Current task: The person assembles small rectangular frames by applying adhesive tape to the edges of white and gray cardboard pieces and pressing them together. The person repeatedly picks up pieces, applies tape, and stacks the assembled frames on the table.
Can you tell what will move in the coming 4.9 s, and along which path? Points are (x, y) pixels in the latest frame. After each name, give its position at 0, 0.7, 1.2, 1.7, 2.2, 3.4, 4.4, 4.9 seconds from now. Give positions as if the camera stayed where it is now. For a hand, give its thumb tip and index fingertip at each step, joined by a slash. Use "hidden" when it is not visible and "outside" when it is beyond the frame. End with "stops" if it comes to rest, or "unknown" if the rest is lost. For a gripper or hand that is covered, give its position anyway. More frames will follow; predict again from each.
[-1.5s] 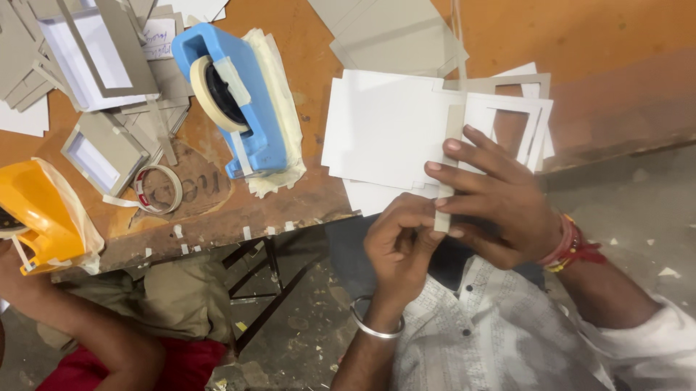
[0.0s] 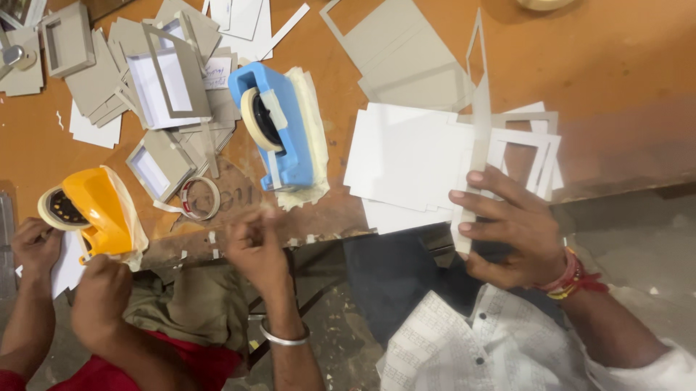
gray and white cardboard box blank with window: (476, 147) (479, 145) (477, 141) (476, 151) (473, 154) (471, 151) (476, 172) (439, 190)
small strip of masking tape: (269, 213) (242, 201) (382, 219) (391, 212) (402, 195) (400, 196) hidden hidden
left hand: (270, 208)/(265, 207) (289, 212)/(237, 201) (451, 250)/(388, 212) (460, 246)/(401, 203) (456, 240)/(404, 192) (443, 229)/(403, 190) (478, 266)/(487, 254) (445, 233)/(446, 212)
right hand: (466, 246)/(467, 228) (464, 250)/(466, 229) (457, 244)/(461, 223) (453, 249)/(460, 224) (456, 246)/(459, 229) (451, 243)/(456, 216) (511, 224)/(503, 165) (458, 201)/(460, 195)

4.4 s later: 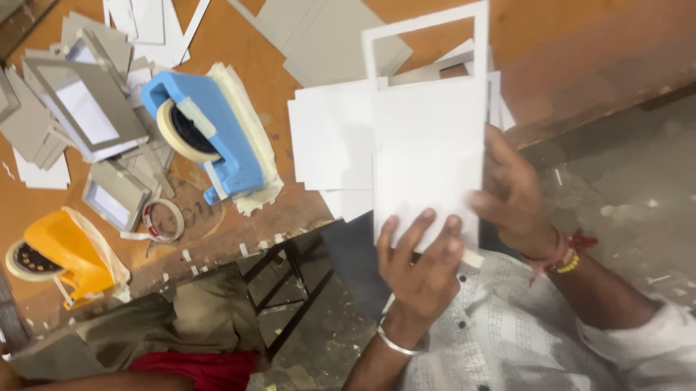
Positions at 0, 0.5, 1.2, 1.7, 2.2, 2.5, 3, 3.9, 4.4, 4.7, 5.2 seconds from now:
gray and white cardboard box blank with window: (428, 141) (394, 169) (385, 138) (384, 127) (386, 128) (381, 127) (387, 135) (383, 151) (389, 152) (389, 163) (393, 176)
small strip of masking tape: hidden hidden (326, 211) (344, 168) (352, 175) hidden hidden (395, 209) (394, 194) (398, 212) (402, 227)
left hand: (452, 238)/(453, 231) (412, 211)/(406, 191) (368, 193)/(313, 196) (363, 180)/(328, 159) (370, 179)/(338, 160) (373, 179)/(336, 159) (375, 186)/(340, 167) (393, 208)/(402, 215) (394, 197)/(401, 208) (396, 216)/(403, 216) (407, 223)/(413, 216)
right hand: (471, 196)/(458, 125) (415, 177)/(415, 171) (415, 188)/(402, 159) (414, 172)/(413, 163) (418, 173)/(414, 166) (414, 180)/(401, 151) (412, 187)/(389, 144) (409, 202)/(390, 156) (404, 209)/(380, 157) (411, 212)/(381, 161) (413, 237)/(383, 172)

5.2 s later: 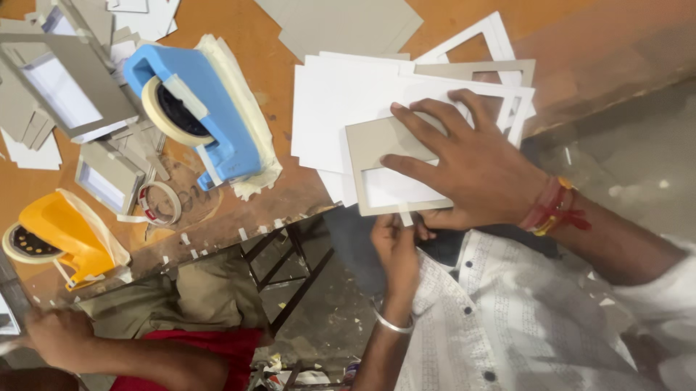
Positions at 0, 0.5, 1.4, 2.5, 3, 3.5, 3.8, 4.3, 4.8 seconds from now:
gray and white cardboard box blank with window: (397, 163) (399, 166) (402, 160) (391, 159) (374, 143) (374, 137) stops
left hand: (411, 211)/(416, 203) (405, 208)/(408, 203) (415, 204)/(413, 197) (366, 198)/(348, 183) (379, 199)/(357, 184) (373, 189)/(361, 174) (370, 184)/(361, 171) (350, 192)/(338, 180) (201, 180)/(207, 161)
right hand: (420, 227)/(388, 160) (420, 220)/(387, 163) (407, 213)/(422, 198) (436, 227)/(419, 184) (419, 198)/(380, 145) (422, 183)/(392, 141) (423, 183)/(391, 141) (420, 181)/(396, 147) (421, 184)/(394, 149)

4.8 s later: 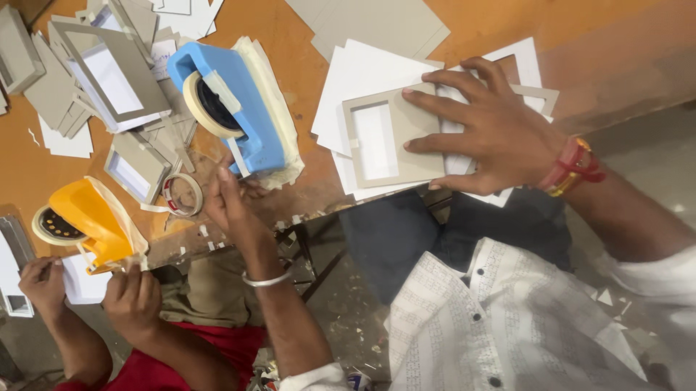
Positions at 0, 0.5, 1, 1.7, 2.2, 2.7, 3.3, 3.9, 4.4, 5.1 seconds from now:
gray and white cardboard box blank with window: (393, 136) (395, 137) (393, 144) (395, 148) (405, 154) (410, 161) (418, 247) (361, 186) (411, 168) (448, 116)
stack of flat white and gray cardboard blanks: (386, 81) (386, 81) (386, 81) (386, 81) (386, 81) (386, 81) (386, 81) (418, 116) (420, 99) (415, 75)
small strip of masking tape: (239, 163) (258, 191) (170, 173) (349, 198) (378, 184) (383, 193) (334, 291) (282, 217) (343, 224) (380, 223)
small strip of masking tape: hidden hidden (232, 163) (399, 203) (425, 196) (432, 201) (469, 267) (404, 182) (419, 140) (446, 67)
left hand: (226, 168)/(233, 151) (255, 193)/(261, 196) (234, 170)/(175, 171) (398, 204)/(358, 191) (427, 197)/(387, 180) (429, 206)/(384, 186) (364, 269)/(372, 208) (343, 218)/(290, 210) (390, 227)/(348, 219) (432, 228)/(383, 214)
right hand: (438, 186)/(414, 149) (435, 192)/(413, 154) (438, 193)/(413, 155) (439, 200)/(415, 164) (442, 208)/(429, 172) (448, 210)/(433, 175) (489, 287)/(445, 246) (441, 215)/(416, 179) (452, 207)/(442, 175) (448, 183)/(442, 123)

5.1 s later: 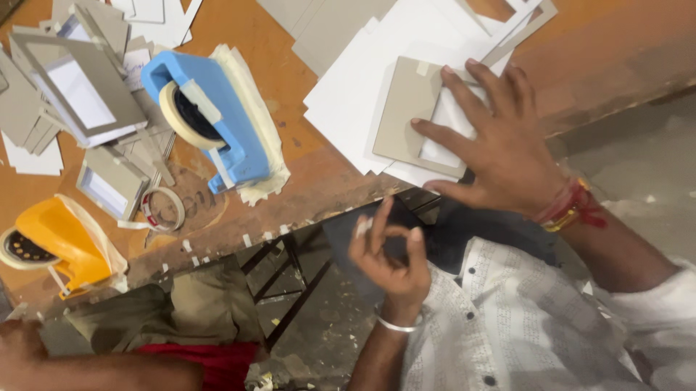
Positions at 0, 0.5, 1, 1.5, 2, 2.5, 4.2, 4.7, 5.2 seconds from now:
gray and white cardboard box blank with window: (426, 117) (444, 109) (442, 135) (417, 148) (416, 150) (408, 162) hidden hidden hidden
small strip of masking tape: (363, 227) (414, 182) (333, 171) (403, 209) (404, 197) (402, 203) hidden hidden hidden
small strip of masking tape: (422, 68) (437, 58) (421, 84) (391, 112) (389, 117) (390, 123) hidden hidden hidden
left hand: (415, 230)/(366, 217) (446, 192)/(403, 174) (357, 177)/(326, 165) (403, 210)/(406, 209) (405, 195)/(413, 209) (404, 202)/(404, 204) (327, 159)/(325, 167) (328, 154)/(327, 162) (385, 178)/(332, 145)
right hand: (429, 183)/(420, 124) (460, 173)/(457, 109) (461, 201)/(448, 144) (443, 195)/(424, 173) (447, 197)/(428, 178) (415, 216)/(387, 154) unknown

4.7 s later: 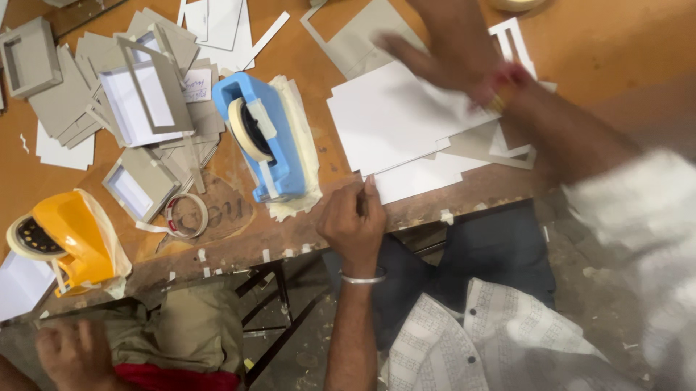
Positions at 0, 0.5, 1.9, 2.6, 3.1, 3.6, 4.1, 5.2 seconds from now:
gray and white cardboard box blank with window: (408, 111) (408, 111) (459, 224) (470, 263) (480, 265) (480, 137) (458, 128) (458, 127)
left hand: (367, 179)/(364, 187) (417, 207)/(376, 170) (423, 239)/(359, 204) (450, 238)/(418, 209) (427, 248)/(420, 251) (428, 230)/(416, 224) (439, 231)/(428, 228) (267, 186)/(266, 179)
right hand: (396, 53)/(397, 10) (514, 144)/(514, 114) (509, 245)/(522, 176) (481, 245)/(478, 221) (472, 250)/(464, 221) (427, 211)/(425, 220) (442, 212)/(440, 215) (432, 212)/(439, 219)

